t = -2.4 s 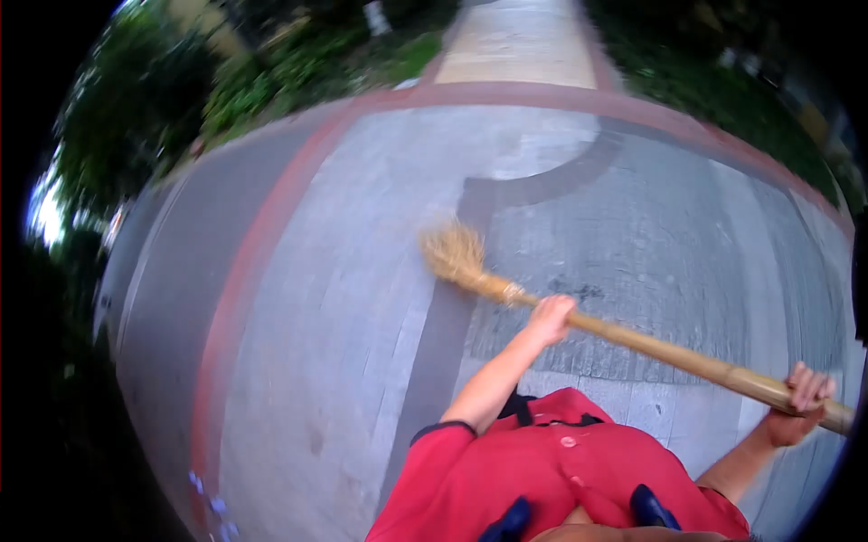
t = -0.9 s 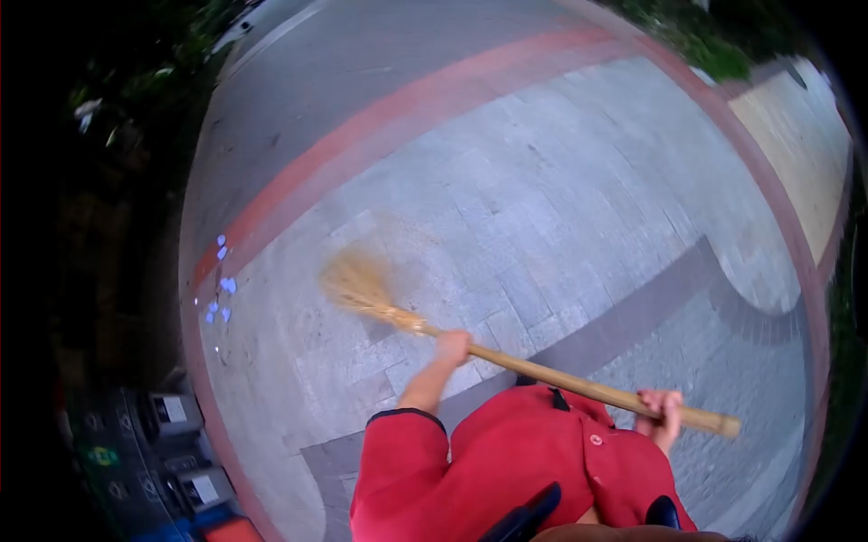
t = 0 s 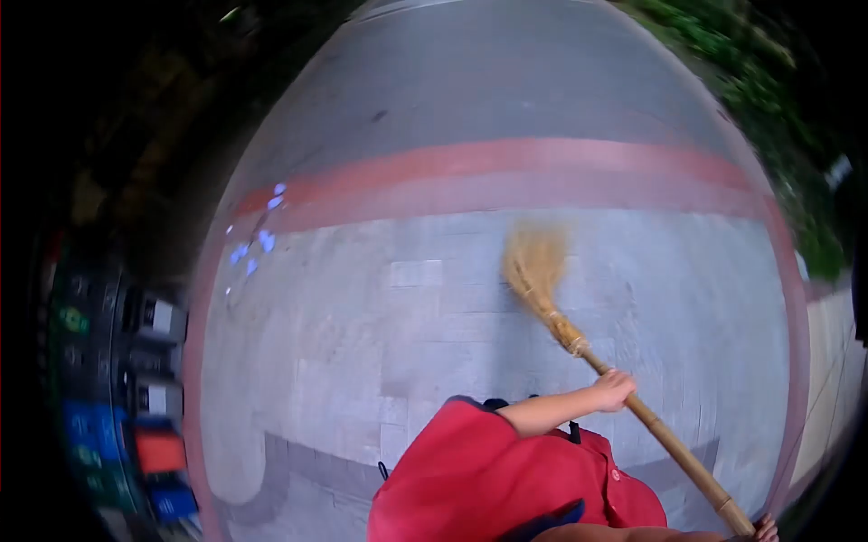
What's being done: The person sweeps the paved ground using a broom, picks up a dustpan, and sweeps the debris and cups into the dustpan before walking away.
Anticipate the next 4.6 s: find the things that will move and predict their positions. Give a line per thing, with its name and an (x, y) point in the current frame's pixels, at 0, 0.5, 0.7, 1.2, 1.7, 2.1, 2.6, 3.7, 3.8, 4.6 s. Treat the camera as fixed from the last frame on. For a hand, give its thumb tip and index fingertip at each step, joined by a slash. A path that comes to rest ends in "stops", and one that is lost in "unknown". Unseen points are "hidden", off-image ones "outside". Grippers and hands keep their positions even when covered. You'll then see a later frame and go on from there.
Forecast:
straw broom with bamboo handle: (617, 386) (374, 256) (374, 271) (413, 213) (357, 156) (328, 247) (269, 181) (209, 236) (209, 227) (182, 253)
left hand: (623, 401)/(627, 394) (388, 275)/(387, 269) (396, 300)/(391, 295) (446, 238)/(437, 239) (362, 181)/(359, 178) (370, 317)/(363, 319) (298, 202)/(296, 199) (238, 252)/(237, 250) (236, 237)/(236, 236) (199, 282)/(199, 282)

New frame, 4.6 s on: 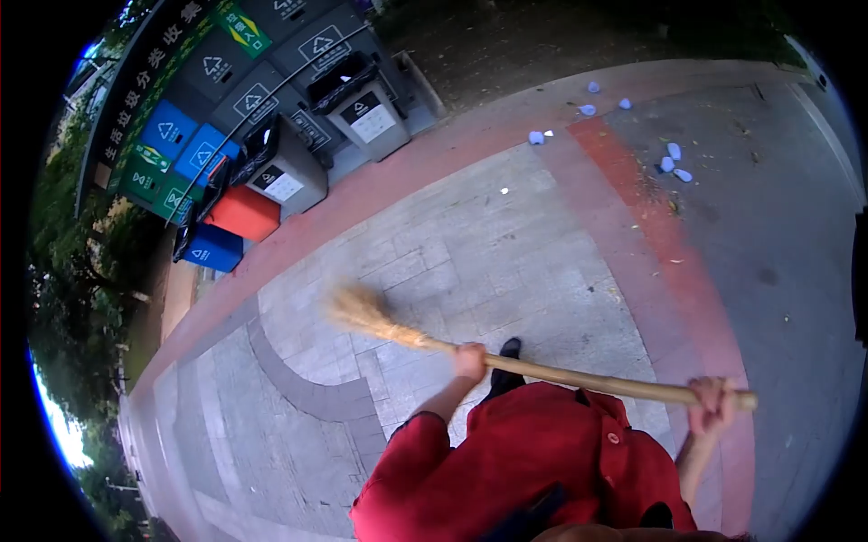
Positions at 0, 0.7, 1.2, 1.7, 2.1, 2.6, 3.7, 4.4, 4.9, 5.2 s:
straw broom with bamboo handle: (515, 366) (567, 258) (605, 219) (518, 127) (582, 80) hidden outside outside outside outside
left hand: (482, 359)/(481, 356) (574, 278)/(577, 279) (605, 235)/(607, 234) (492, 169)/(493, 168) (589, 111)/(590, 110) unknown
right hand: (727, 396)/(724, 397) (705, 441)/(695, 453) (775, 433)/(763, 440) (631, 78)/(633, 87) (686, 75)/(685, 80) unknown

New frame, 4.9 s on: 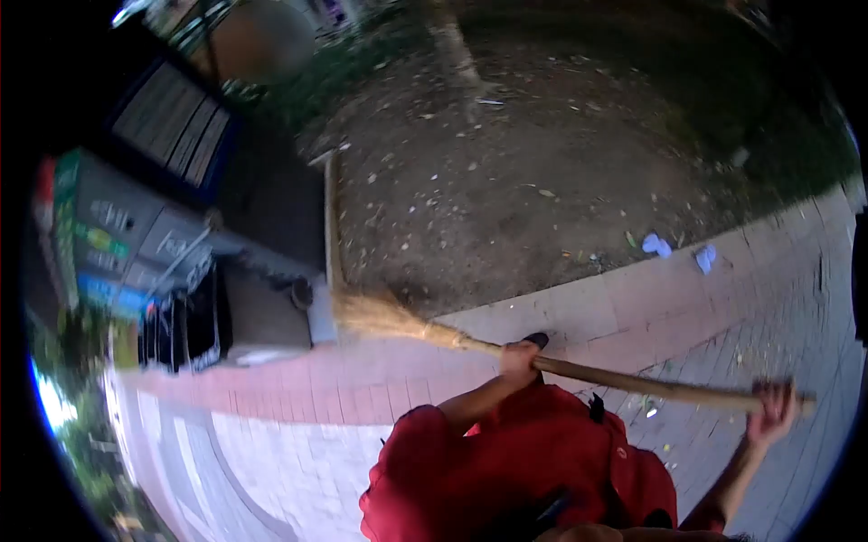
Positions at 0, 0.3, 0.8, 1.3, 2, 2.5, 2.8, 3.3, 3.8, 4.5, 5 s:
straw broom with bamboo handle: (549, 364) (586, 271) (662, 321) (620, 472) (597, 445) (368, 437) (298, 427) (324, 483) (250, 512) outside outside
left hand: (538, 363)/(538, 359) (544, 278)/(544, 275) (642, 319)/(648, 316) (604, 478)/(605, 479) (590, 418)/(592, 421) (377, 424)/(378, 430) (316, 414)/(315, 416) (388, 473)/(387, 477) (264, 498)/(263, 500) outside outside
right hand: (793, 404)/(792, 386) (805, 342)/(799, 351) outside outside outside (159, 240)/(167, 237) (150, 221)/(155, 227) (172, 404)/(179, 398) (119, 384)/(124, 390) (191, 507)/(193, 503) (166, 487)/(171, 487)

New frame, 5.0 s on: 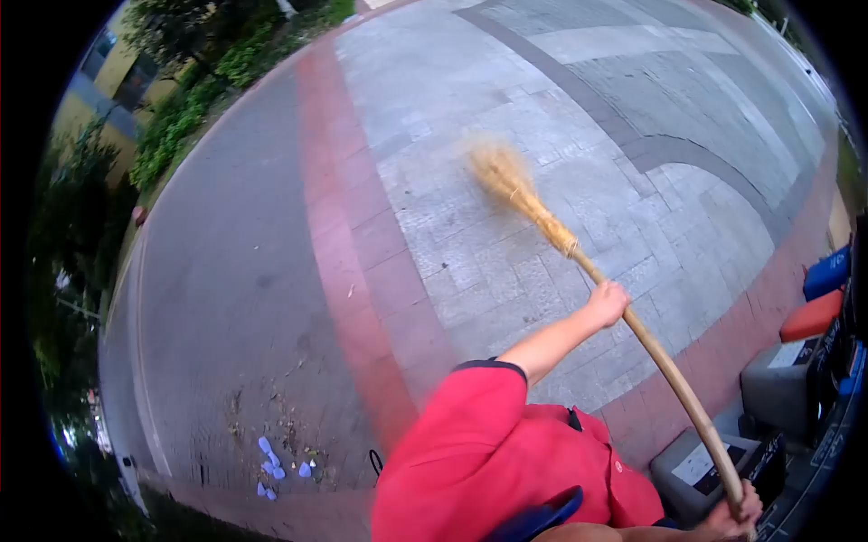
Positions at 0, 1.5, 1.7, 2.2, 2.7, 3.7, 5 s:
straw broom with bamboo handle: (627, 312) (326, 201) (296, 229) (231, 228) (210, 257) (176, 316) (151, 271)
left hand: (618, 307)/(619, 305) (352, 214)/(354, 209) (328, 243)/(325, 239) (257, 221)/(255, 218) (231, 252)/(230, 250) (207, 327)/(206, 328) (165, 279)/(163, 279)
right hand: (756, 517)/(744, 521) (431, 93)/(432, 105) (352, 88)/(362, 96) (270, 83)/(277, 89) (213, 134)/(217, 137) (138, 258)/(141, 256) (133, 207)/(135, 206)

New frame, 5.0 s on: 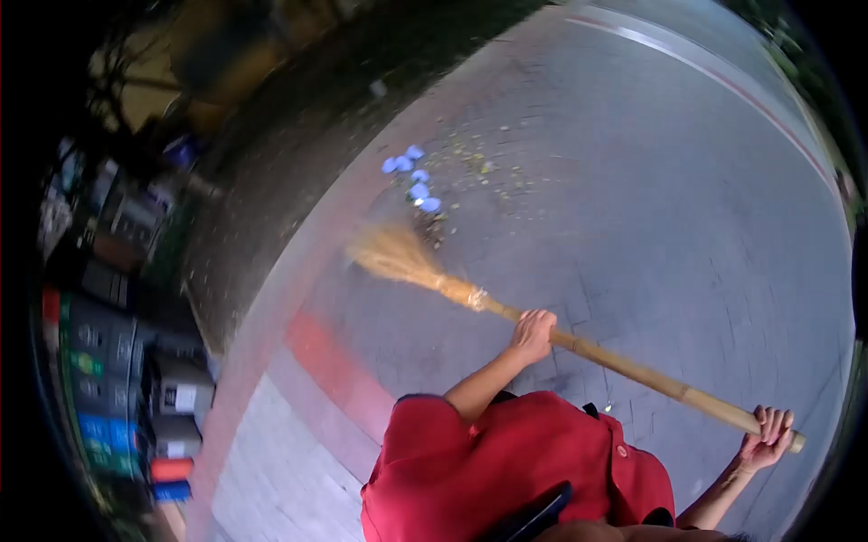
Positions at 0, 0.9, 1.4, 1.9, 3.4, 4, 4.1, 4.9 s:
straw broom with bamboo handle: (556, 336) (666, 316) (724, 209) (691, 162) (654, 30) (624, 14) (616, 19) outside
left hand: (551, 333)/(550, 331) (645, 334)/(644, 333) (730, 247)/(731, 246) (671, 188)/(670, 187) (651, 43)/(651, 41) (623, 31)/(622, 30) (613, 41)/(612, 40) (617, 11)/(617, 9)
right hand: (787, 428)/(783, 430) (821, 436)/(815, 437) unknown

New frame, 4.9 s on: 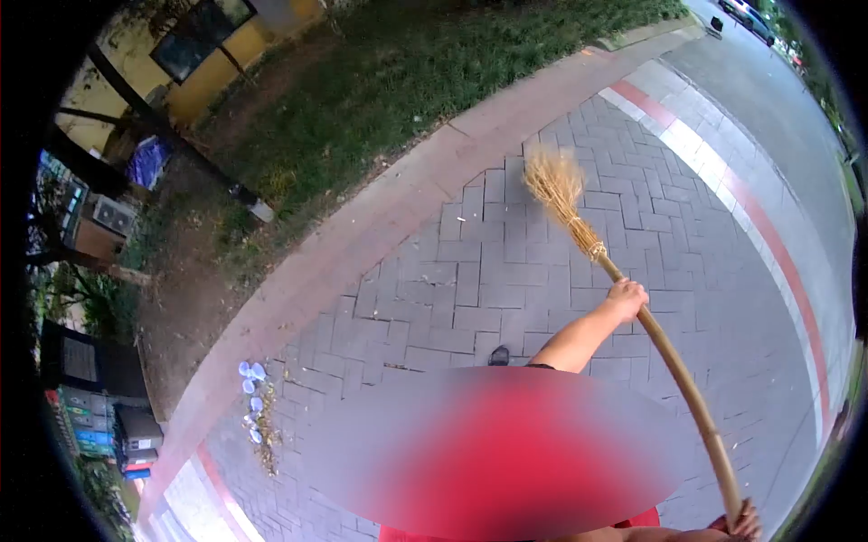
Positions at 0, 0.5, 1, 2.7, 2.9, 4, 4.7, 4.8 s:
straw broom with bamboo handle: (644, 314) (442, 312) (456, 277) hidden hidden (484, 282) (534, 88) (556, 65)
left hand: (636, 314)/(641, 307) (447, 333)/(448, 325) (464, 287)/(465, 281) unknown
right hand: (747, 516)/(739, 522) (658, 264)/(659, 282) (754, 241)/(746, 242) unknown

